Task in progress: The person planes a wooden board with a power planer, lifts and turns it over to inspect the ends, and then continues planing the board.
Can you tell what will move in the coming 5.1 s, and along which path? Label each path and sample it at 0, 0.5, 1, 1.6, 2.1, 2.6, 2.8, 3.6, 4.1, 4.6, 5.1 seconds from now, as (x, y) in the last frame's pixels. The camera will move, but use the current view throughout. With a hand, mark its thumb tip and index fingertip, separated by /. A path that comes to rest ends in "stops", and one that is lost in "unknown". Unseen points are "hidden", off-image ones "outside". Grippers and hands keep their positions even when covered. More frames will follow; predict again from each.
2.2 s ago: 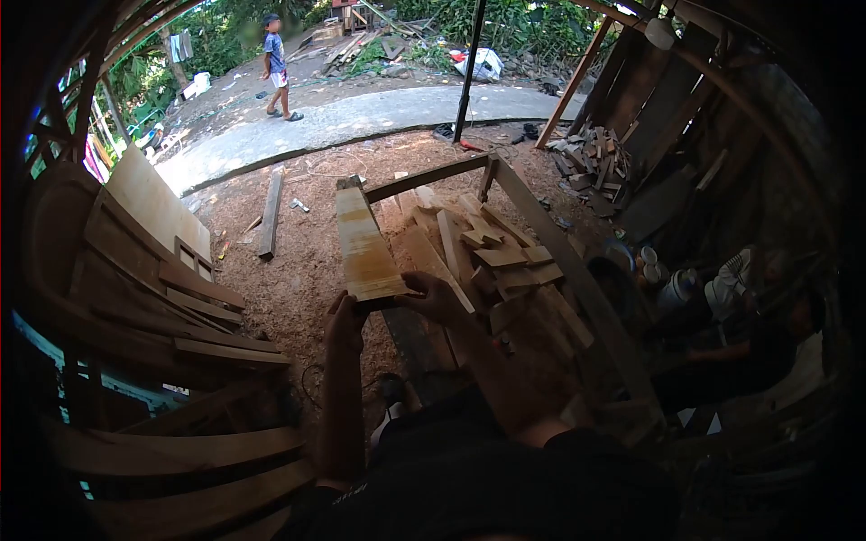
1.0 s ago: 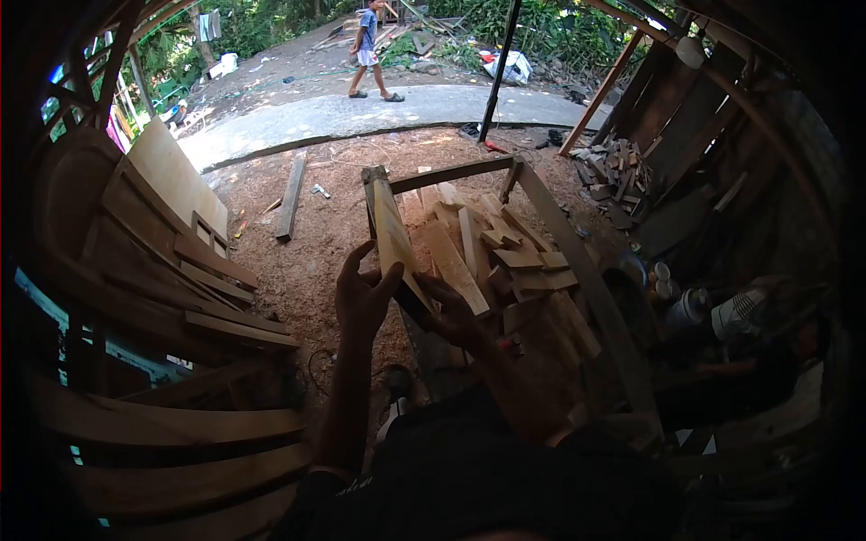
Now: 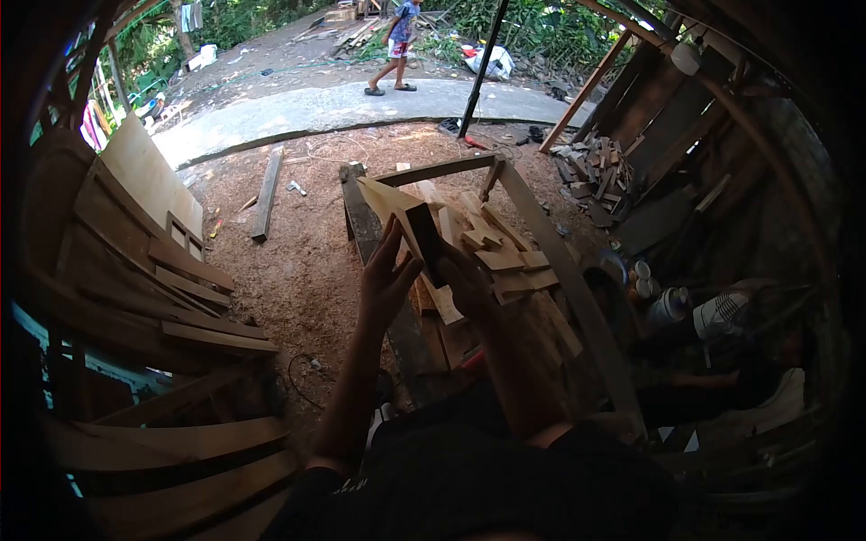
light wooden board: (402, 219) (399, 217) (390, 213) (384, 215) (379, 217) (370, 218) (369, 221) (383, 251) (393, 267) (399, 266) (392, 254)
left hand: (418, 261)/(397, 218) (413, 272)/(392, 227) (397, 259)/(380, 219) unknown
right hand: (438, 261)/(428, 234) (428, 272)/(422, 242) (411, 262)/(407, 229) unknown

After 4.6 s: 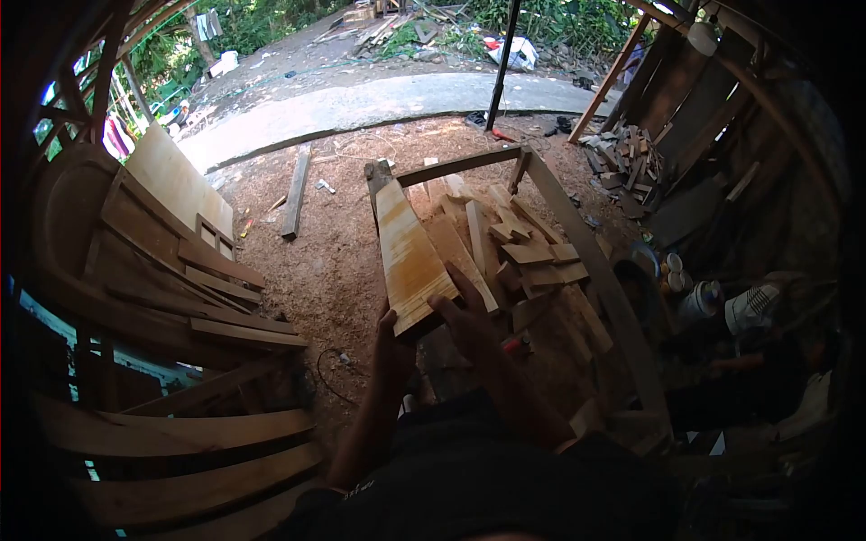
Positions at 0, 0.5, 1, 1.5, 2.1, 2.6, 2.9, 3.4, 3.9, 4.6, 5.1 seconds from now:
light wooden board: (409, 261) (401, 249) (393, 224) (391, 216) (388, 217) (390, 242) (395, 263) (389, 298) (383, 306) (381, 278) (379, 257)
left hand: (401, 318)/(402, 294) (386, 306)/(398, 293) (382, 280)/(396, 265) (380, 267)/(394, 256) (373, 274)/(390, 263) (361, 280)/(382, 268) (367, 290)/(381, 275) (370, 356)/(376, 333) (366, 366)/(367, 340) (350, 314)/(371, 288) (383, 296)/(370, 260)
right hand: (437, 296)/(442, 272) (399, 270)/(417, 244) (396, 241)/(408, 209) (396, 228)/(400, 199) (390, 236)/(398, 207) (419, 277)/(428, 249) (423, 320)/(436, 284) (409, 393)/(413, 334) (413, 408)/(407, 351) (411, 356)/(413, 312) (407, 324)/(405, 282)

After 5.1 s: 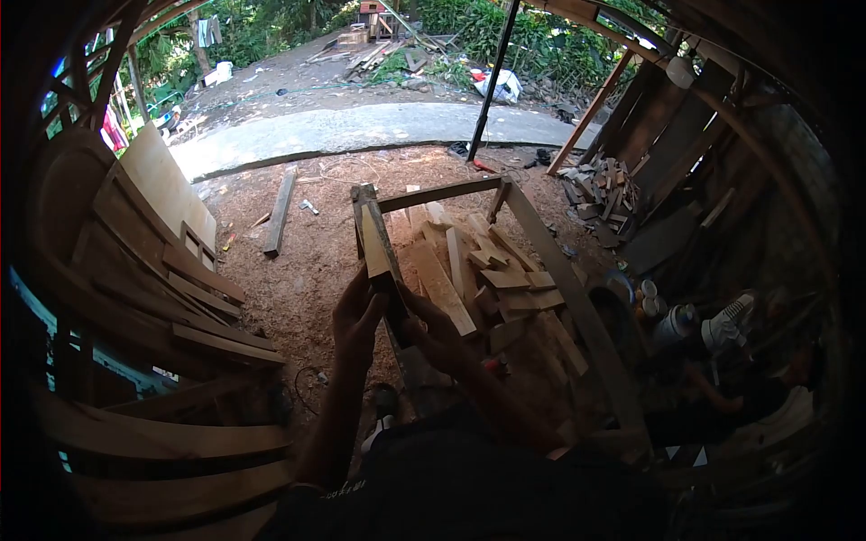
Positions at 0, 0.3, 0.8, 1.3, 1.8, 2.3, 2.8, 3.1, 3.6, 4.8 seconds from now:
light wooden board: (379, 261) (381, 250) (380, 238) (372, 250) (369, 255) (370, 254) (379, 248) (378, 245) stops
left hand: (383, 295)/(370, 264) (387, 284)/(377, 257) (377, 269)/(372, 250) (360, 274)/(359, 256) (348, 279)/(351, 264) (347, 279)/(352, 265) (358, 269)/(358, 254) (358, 263)/(357, 247) stops
right hand: (402, 323)/(400, 286) (404, 310)/(403, 274) (401, 297)/(395, 265) (385, 303)/(385, 268) (375, 311)/(379, 271) (373, 311)/(380, 271) (385, 303)/(389, 264) (385, 296)/(389, 260) (386, 289)/(388, 257) (391, 290)/(399, 260)

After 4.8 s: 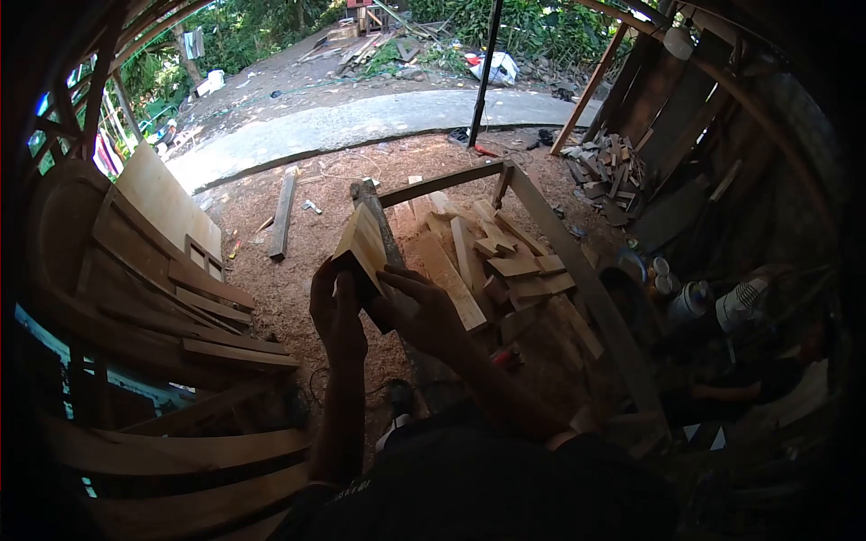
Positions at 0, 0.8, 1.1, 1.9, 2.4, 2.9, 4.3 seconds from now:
light wooden board: (363, 252) (365, 253) (367, 255) (368, 255) (366, 252) (371, 252) (385, 267)
left hand: (341, 275)/(338, 258) (343, 277)/(339, 258) (344, 281)/(341, 261) (349, 278)/(345, 260) (347, 277)/(341, 259) (354, 276)/(346, 256) (383, 304)/(371, 278)
right hand: (379, 303)/(388, 270) (381, 304)/(384, 274) (382, 308)/(383, 277) (387, 307)/(384, 272) (386, 305)/(382, 270) (392, 303)/(389, 270) (412, 336)/(410, 286)

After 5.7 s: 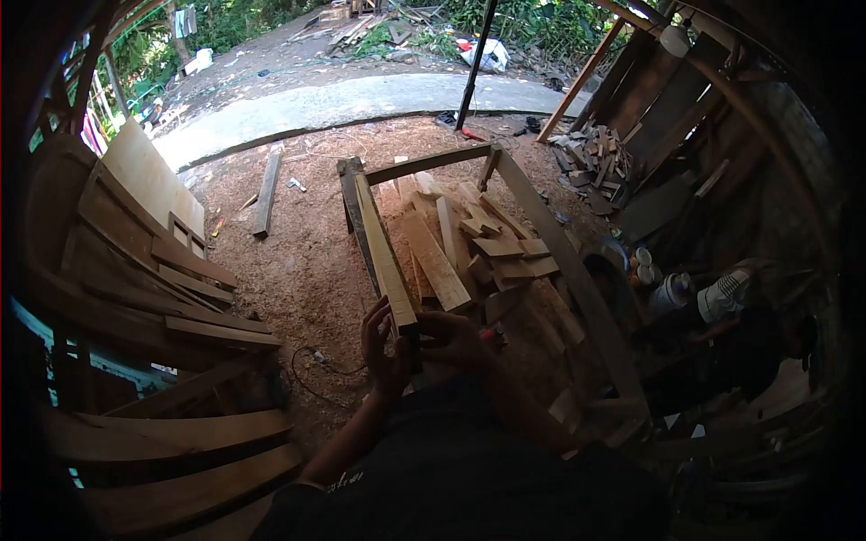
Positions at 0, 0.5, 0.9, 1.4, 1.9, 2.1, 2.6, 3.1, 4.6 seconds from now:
light wooden board: (387, 264) (386, 263) (385, 268) (391, 277) (392, 289) (397, 292) (397, 306) (386, 276) (382, 262)
left hand: (404, 334)/(388, 305) (402, 335)/(386, 309) (404, 346)/(388, 319) (401, 358)/(396, 332) (398, 307)/(383, 308) (408, 317)/(393, 312) (410, 336)/(393, 323) (396, 291)/(382, 282) (403, 370)/(384, 364)
right hand: (418, 353)/(412, 314) (420, 316)/(412, 315) (418, 319)/(408, 313) (418, 341)/(409, 321) (424, 372)/(415, 347) (437, 382)/(430, 358) (437, 401)/(429, 369) (422, 347)/(416, 321) (408, 329)/(412, 309)

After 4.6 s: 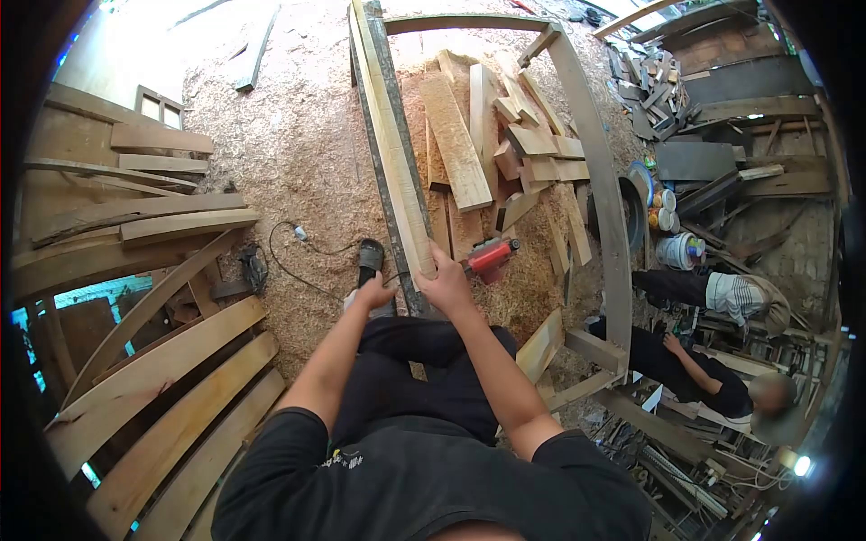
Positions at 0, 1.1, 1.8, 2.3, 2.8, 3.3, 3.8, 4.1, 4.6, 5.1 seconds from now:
red power planer with cord: (490, 257) (490, 257) (490, 257) (492, 252) (490, 253) (486, 265) (492, 280) (498, 299) (511, 312) (537, 329)
left hand: (399, 289)/(376, 272) (404, 341)/(404, 331) (394, 346)/(390, 337) (381, 360)/(382, 359) (382, 358)/(380, 355) (370, 366)/(371, 367) (345, 379)/(348, 378) (339, 391)/(336, 390) (333, 408)/(325, 401) (305, 408)/(294, 401)
right hand: (418, 270)/(429, 238) (411, 279)/(425, 251) (444, 254)/(461, 241) (483, 253)/(486, 258) (487, 246)/(491, 248) (495, 259)/(496, 263) (513, 287)/(506, 284) (512, 315)/(508, 310) (529, 330)/(524, 324) (558, 351)/(552, 340)

